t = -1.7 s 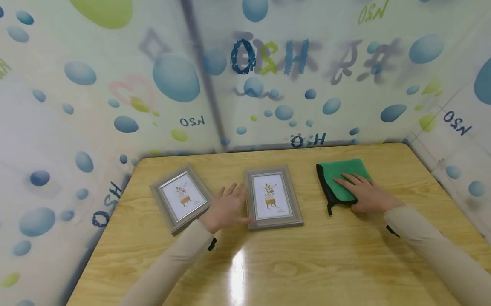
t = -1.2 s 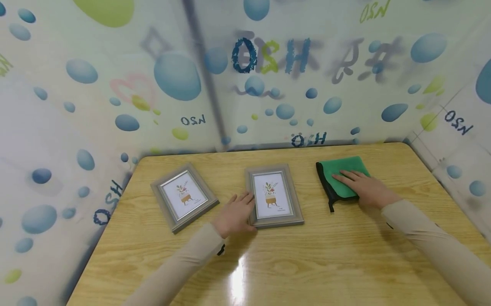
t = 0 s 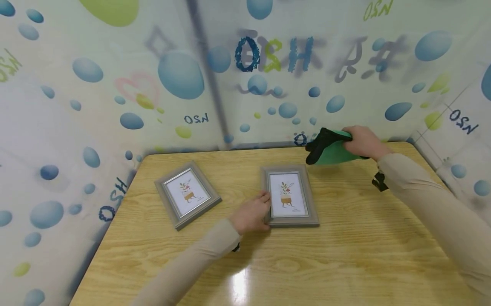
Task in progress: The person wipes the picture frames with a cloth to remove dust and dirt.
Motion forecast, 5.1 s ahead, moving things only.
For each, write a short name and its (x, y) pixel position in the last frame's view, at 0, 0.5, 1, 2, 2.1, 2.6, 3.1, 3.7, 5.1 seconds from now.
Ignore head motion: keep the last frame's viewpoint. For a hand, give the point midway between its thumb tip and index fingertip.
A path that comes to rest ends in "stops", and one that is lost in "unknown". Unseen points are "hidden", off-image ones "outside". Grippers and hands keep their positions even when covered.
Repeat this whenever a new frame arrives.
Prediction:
green cloth with black trim: (335, 147) (299, 161) (300, 161) (298, 159) (303, 158) (274, 161) (298, 159) (265, 162) (282, 164)
right hand: (341, 142) (299, 163) (292, 170) (290, 165) (293, 165) (265, 168) (292, 164) (257, 169) (271, 174)

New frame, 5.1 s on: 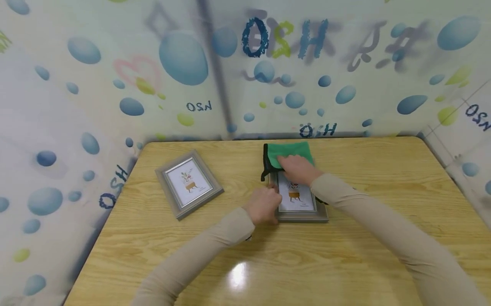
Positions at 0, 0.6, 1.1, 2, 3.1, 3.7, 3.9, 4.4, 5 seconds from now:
green cloth with black trim: (288, 157) (284, 159) (307, 157) (284, 160) (310, 160) (316, 186) (316, 187) (305, 160) (306, 169)
gray picture frame: (296, 190) (296, 190) (296, 189) (295, 189) (290, 182) stops
right hand: (276, 167) (283, 169) (305, 169) (284, 170) (304, 170) (311, 199) (313, 200) (300, 171) (303, 180)

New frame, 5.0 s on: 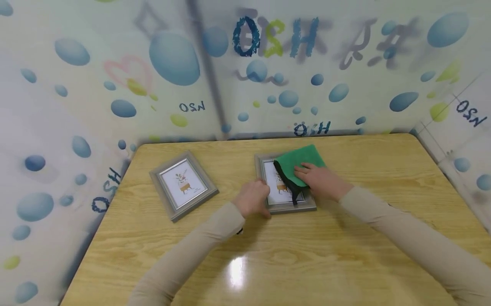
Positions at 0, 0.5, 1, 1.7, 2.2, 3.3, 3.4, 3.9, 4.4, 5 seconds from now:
green cloth with black trim: (300, 167) (310, 187) (298, 160) (300, 153) (311, 177) (313, 184) (315, 189) (313, 177) (300, 155) (273, 158)
right hand: (298, 179) (307, 200) (294, 172) (294, 147) (302, 169) (305, 176) (306, 181) (302, 175) (285, 165) (260, 167)

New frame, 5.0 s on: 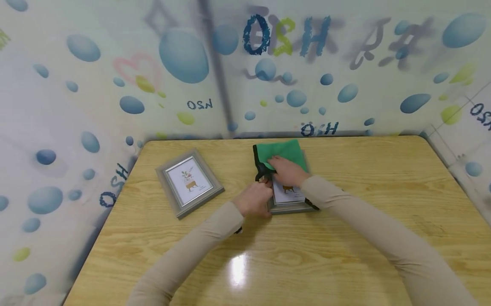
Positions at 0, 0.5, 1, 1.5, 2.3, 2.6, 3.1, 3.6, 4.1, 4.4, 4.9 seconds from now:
green cloth with black trim: (280, 158) (276, 158) (299, 158) (290, 160) (286, 161) (300, 159) (281, 166) (286, 168) (303, 168) (288, 165) (279, 172)
right hand: (267, 166) (274, 169) (294, 169) (272, 172) (284, 175) (294, 171) (270, 178) (287, 181) (293, 182) (278, 182) (282, 185)

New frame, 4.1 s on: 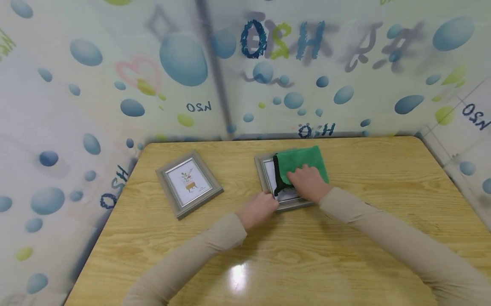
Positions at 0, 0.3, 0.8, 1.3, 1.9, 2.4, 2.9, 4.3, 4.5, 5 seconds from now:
green cloth with black trim: (301, 168) (285, 166) (276, 173) (302, 170) (280, 172) (304, 170) (297, 175) (285, 181) (295, 178) (289, 181)
left hand: (267, 209) (267, 211) (266, 211) (268, 211) (269, 208) (271, 208) (271, 201) (263, 158) stops
right hand: (291, 182) (276, 182) (280, 185) (293, 184) (277, 186) (298, 185) (290, 192) (287, 194) (297, 192) (286, 196)

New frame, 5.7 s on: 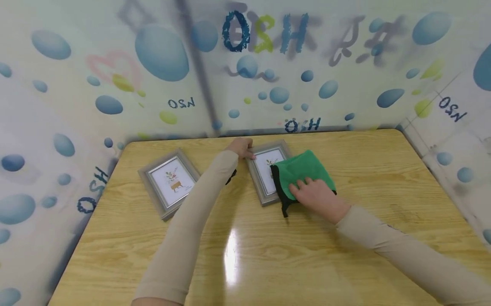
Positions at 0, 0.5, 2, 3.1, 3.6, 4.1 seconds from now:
green cloth with black trim: (302, 177) (270, 191) (286, 187) (277, 177) (272, 163) (280, 183)
right hand: (291, 190) (272, 207) (294, 201) (262, 188) (254, 172) (272, 195)

